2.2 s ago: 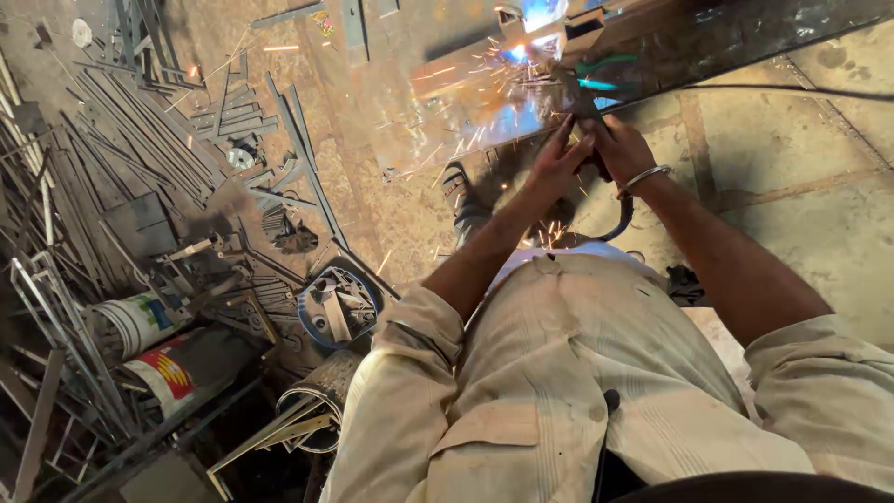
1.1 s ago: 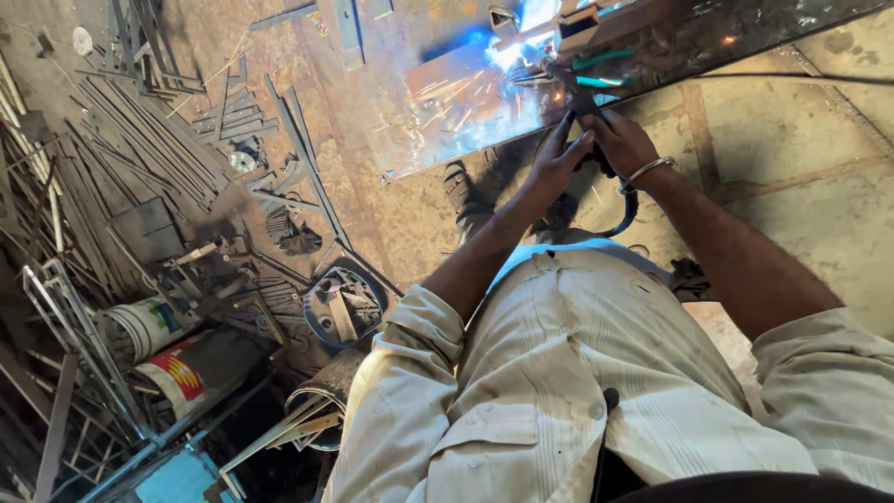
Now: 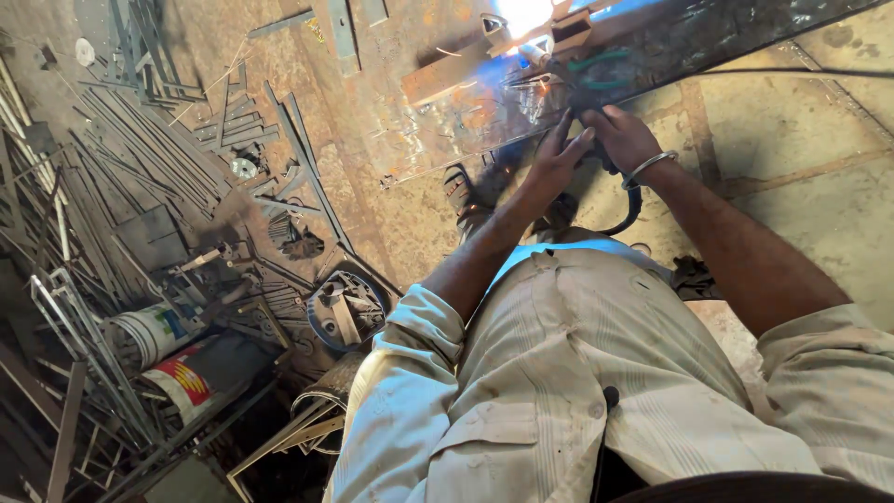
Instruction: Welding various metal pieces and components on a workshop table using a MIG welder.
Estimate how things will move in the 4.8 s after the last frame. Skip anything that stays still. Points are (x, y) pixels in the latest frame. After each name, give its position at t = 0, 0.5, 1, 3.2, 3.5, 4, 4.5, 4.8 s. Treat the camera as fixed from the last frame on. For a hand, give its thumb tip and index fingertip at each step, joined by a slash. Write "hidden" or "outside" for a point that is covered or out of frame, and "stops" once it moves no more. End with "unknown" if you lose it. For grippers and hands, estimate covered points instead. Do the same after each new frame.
MIG welding torch: (581, 101) (580, 96) (581, 96) hidden outside outside outside outside
left hand: (588, 133)/(573, 107) (588, 130)/(578, 105) (588, 132)/(578, 106) (469, 57)/(475, 52) (450, 69)/(448, 58) (463, 102)/(450, 104) (480, 112)/(465, 116) (477, 129)/(467, 133)

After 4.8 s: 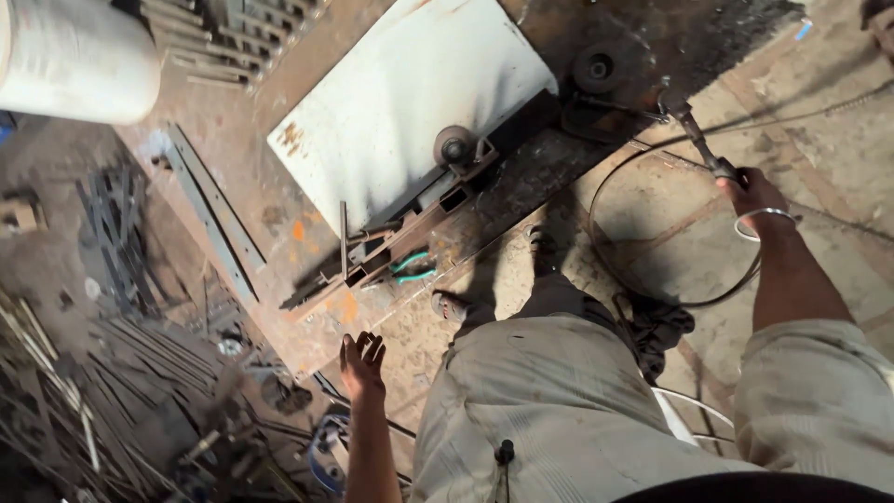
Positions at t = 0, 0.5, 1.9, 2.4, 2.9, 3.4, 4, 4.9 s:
MIG welding torch: (710, 154) (711, 178) (582, 26) (491, 121) stops
metal clamp with T-handle: (344, 240) (344, 240) (344, 240) (344, 240) (332, 246) (322, 240) stops
short dark metal piece: (303, 293) (303, 293) (303, 293) (286, 299) (296, 285) (298, 286) (294, 287) (287, 284)
left hand: (344, 340)/(347, 335) (350, 352)/(355, 345) (302, 338)/(294, 328) (283, 305)/(267, 301) (287, 299)/(280, 293) (284, 295)/(279, 289) (294, 294)/(284, 293) (289, 288)/(279, 288)
right hand: (716, 181)/(737, 172) (753, 183)/(750, 176) (597, 62)/(616, 31) (367, 213)/(376, 175) (346, 234)/(320, 202) (453, 215)/(443, 205) (447, 250)/(457, 230) (465, 228)/(472, 215)

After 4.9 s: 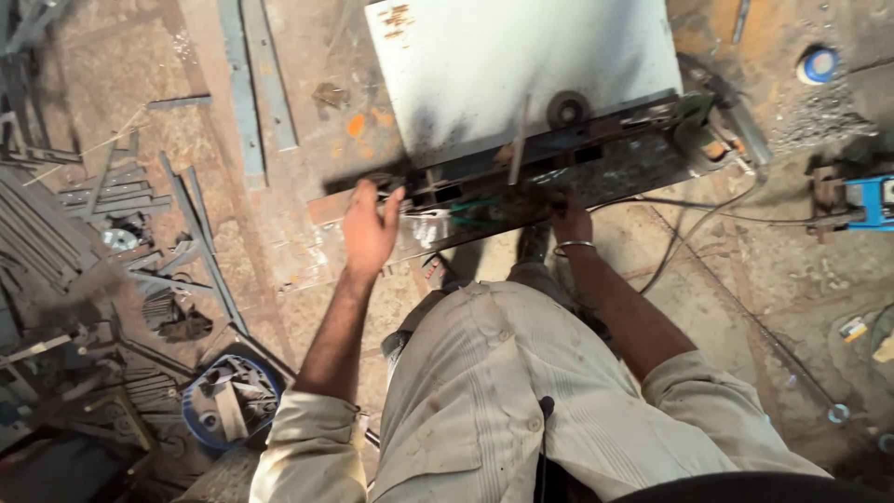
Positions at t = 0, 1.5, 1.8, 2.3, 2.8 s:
short dark metal piece: (387, 189) (305, 227) (400, 246) (407, 202) hidden
left hand: (401, 193)/(382, 189) (298, 213)/(306, 222) (390, 238)/(397, 249) (375, 159)/(374, 156) (488, 189)/(491, 185)

